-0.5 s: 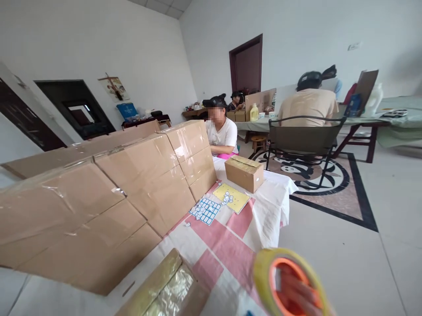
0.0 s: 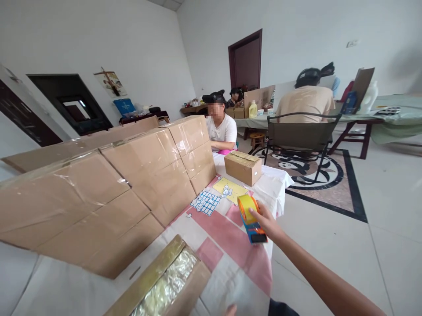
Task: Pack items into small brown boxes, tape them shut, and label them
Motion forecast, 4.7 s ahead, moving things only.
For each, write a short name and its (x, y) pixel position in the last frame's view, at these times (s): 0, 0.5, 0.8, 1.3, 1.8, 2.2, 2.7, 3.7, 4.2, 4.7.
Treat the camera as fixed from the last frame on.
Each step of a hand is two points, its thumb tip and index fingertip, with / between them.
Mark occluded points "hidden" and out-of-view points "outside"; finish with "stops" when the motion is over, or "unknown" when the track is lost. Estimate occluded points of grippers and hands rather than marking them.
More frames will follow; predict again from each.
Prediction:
orange and blue tape dispenser with yellow roll: (251, 218) (242, 207) stops
small brown cardboard box: (165, 285) (165, 285) (165, 285) (165, 285) (165, 285) (165, 285) (165, 285) (149, 312) (146, 313) outside
small blue-edged white label: hidden hidden hidden hidden hidden hidden hidden (201, 225) (197, 256) (193, 253)
strip of clear tape: hidden hidden (193, 267) (151, 286) (148, 291) (153, 289) (153, 289) hidden hidden hidden
right hand: (249, 209)/(247, 207) (243, 215)/(244, 215) (194, 268)/(191, 259) (160, 270)/(162, 254) (147, 277)/(146, 262) (174, 218)/(169, 205) (212, 201)/(209, 201) (203, 221)/(197, 218) (200, 253)/(194, 252) (204, 267)/(190, 256)

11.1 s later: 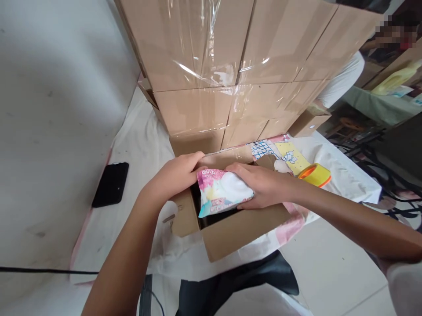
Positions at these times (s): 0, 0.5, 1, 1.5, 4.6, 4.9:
orange and blue tape dispenser with yellow roll: (314, 177) (314, 177) (314, 177) (314, 177) (305, 221) (317, 237)
pink and white soft packet: (223, 190) (217, 200) (219, 200) (228, 194) hidden hidden
left hand: (205, 168)/(199, 172) (204, 167)/(200, 172) (204, 167)/(199, 174) (170, 249)/(166, 204) (308, 243)/(304, 244) (337, 277)/(328, 288)
right hand: (239, 205)/(223, 177) (234, 206)/(219, 190) (235, 209)/(218, 187) (304, 169)/(282, 160) (333, 229)/(309, 231) (348, 251)/(316, 246)

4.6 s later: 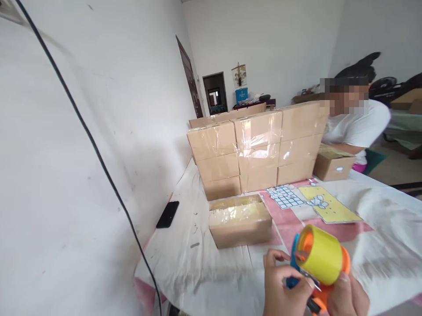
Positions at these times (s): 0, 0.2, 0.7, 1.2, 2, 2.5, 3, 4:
orange and blue tape dispenser with yellow roll: (318, 265) (319, 275) (332, 269) (317, 269) (331, 278) (362, 289) (356, 266) (350, 238)
strip of clear tape: hidden hidden outside outside outside outside outside (254, 277)
left hand: (310, 280)/(306, 283) (324, 308)/outside outside outside outside outside outside (269, 288)/(244, 249)
right hand: (337, 268)/(328, 282) (340, 284)/(325, 291) (374, 268)/(344, 269) (337, 255)/(318, 245) (364, 289)/(353, 270) (389, 309)/(382, 285) unknown

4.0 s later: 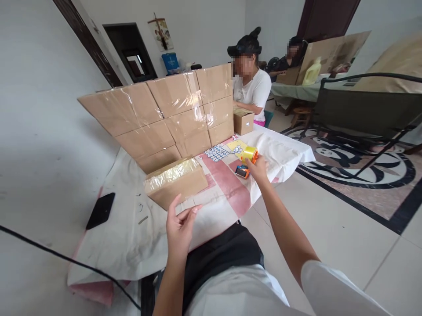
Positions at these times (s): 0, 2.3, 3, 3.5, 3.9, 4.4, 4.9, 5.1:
left hand: (196, 207)/(180, 195) (200, 201)/(205, 191) (205, 201)/(210, 194) stops
right hand: (246, 159)/(250, 157) (218, 153)/(220, 149) (214, 154)/(212, 152) (214, 153)/(211, 154) (215, 152)/(213, 154) (213, 154)/(210, 155) (215, 149)/(212, 150) (216, 148)/(213, 148)

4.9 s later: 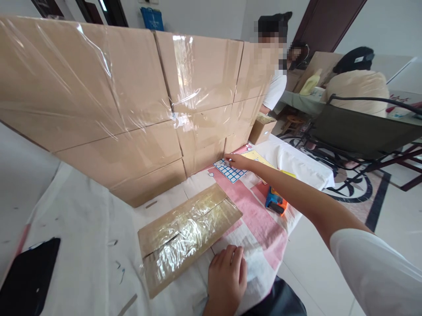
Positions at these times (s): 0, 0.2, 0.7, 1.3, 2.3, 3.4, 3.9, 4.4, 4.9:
small blue-edged white label: hidden hidden (239, 157) (274, 185) (233, 212) (252, 196) (236, 208) (236, 208) (231, 209)
left hand: (238, 257)/(243, 251) (238, 258)/(244, 253) (241, 258)/(248, 254) (278, 193)/(267, 188) (231, 213)/(228, 224) (168, 218)/(137, 207) (165, 215)/(162, 223) (163, 216)/(163, 225) (158, 219)/(157, 226)
right hand: (231, 163)/(227, 164) (233, 162)/(230, 162) (236, 158)/(236, 156) (282, 183)/(282, 190) (228, 166)/(231, 164) (255, 195)/(250, 201) (238, 208)/(235, 214) (237, 209)/(237, 215) (233, 210)/(228, 207)

